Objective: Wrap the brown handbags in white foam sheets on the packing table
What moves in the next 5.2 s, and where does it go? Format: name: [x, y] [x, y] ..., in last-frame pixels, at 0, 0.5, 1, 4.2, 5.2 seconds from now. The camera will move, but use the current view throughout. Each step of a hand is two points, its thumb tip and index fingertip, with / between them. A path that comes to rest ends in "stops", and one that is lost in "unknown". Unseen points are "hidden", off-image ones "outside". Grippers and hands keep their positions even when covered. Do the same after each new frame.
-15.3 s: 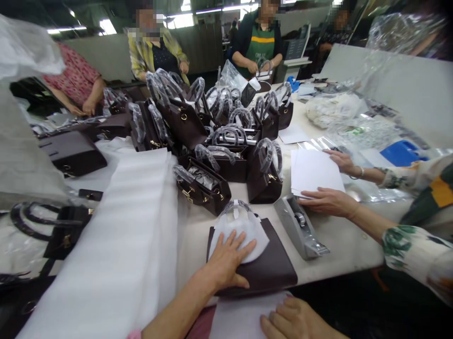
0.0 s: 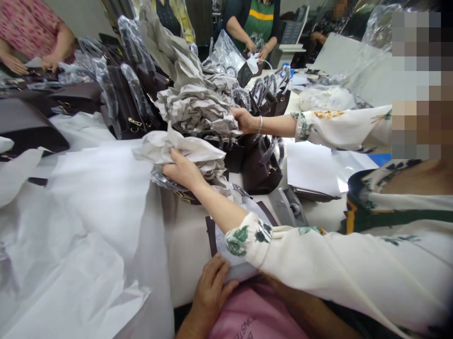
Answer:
brown handbag with plastic-wrapped handles: [237, 240] [236, 238] [246, 238] [240, 238] [247, 235]
white foam sheet: [237, 247] [234, 240] [247, 237] [245, 236] [238, 237]
piece of clear tape: hidden hidden hidden [319, 242] [224, 265]
left hand: [232, 279]/[229, 265] [221, 268]/[228, 259] [221, 267]/[226, 259] [226, 278]/[231, 263] [222, 280]/[223, 271]
right hand: [177, 145]/[175, 153] [172, 167]/[166, 181] [244, 277]/[231, 269] [319, 243]/[324, 250] [225, 262]/[233, 271]

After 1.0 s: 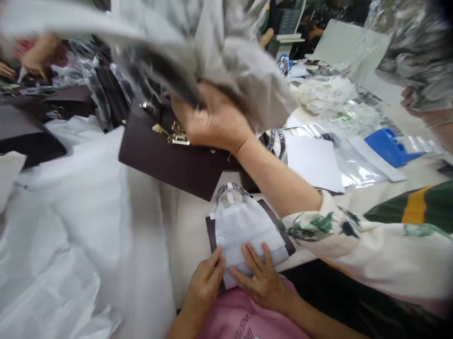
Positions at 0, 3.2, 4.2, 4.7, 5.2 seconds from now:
white foam sheet: [248, 238] [246, 237] [238, 240] stops
piece of clear tape: hidden [323, 241] [225, 269] [225, 276] [232, 277]
left hand: [221, 271]/[227, 263] [227, 282]/[232, 267] [223, 285]/[225, 275] [224, 286]/[224, 279] [223, 286]/[223, 280]
right hand: [246, 280]/[232, 273] [323, 241]/[329, 248] [225, 267]/[234, 276] [221, 274]/[230, 275] [230, 276]/[244, 281]

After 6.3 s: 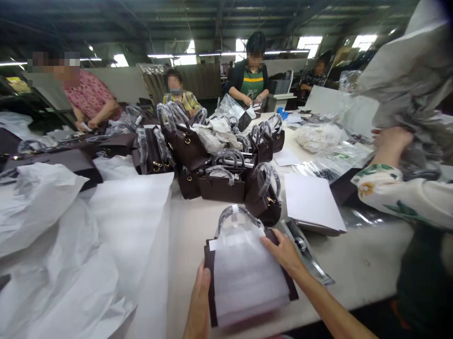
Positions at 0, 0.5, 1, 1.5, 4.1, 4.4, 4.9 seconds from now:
brown handbag with plastic-wrapped handles: [248, 273] [227, 293] [227, 274] [227, 278] [230, 280] [232, 286] [232, 276]
white foam sheet: [248, 275] [227, 276] [226, 262] [227, 265] [229, 270] [229, 274] [230, 276]
left hand: [205, 272]/[211, 256] [194, 287]/[189, 277] [209, 303]/[214, 265] [211, 302]/[229, 278] [215, 302]/[215, 287] [215, 328]/[199, 267] [214, 286]/[193, 250]
right hand: [262, 238]/[264, 236] [265, 306]/[262, 287] [271, 311]/[245, 264] [261, 312]/[249, 277] [249, 321]/[246, 294] [276, 317]/[268, 245] [256, 281]/[254, 243]

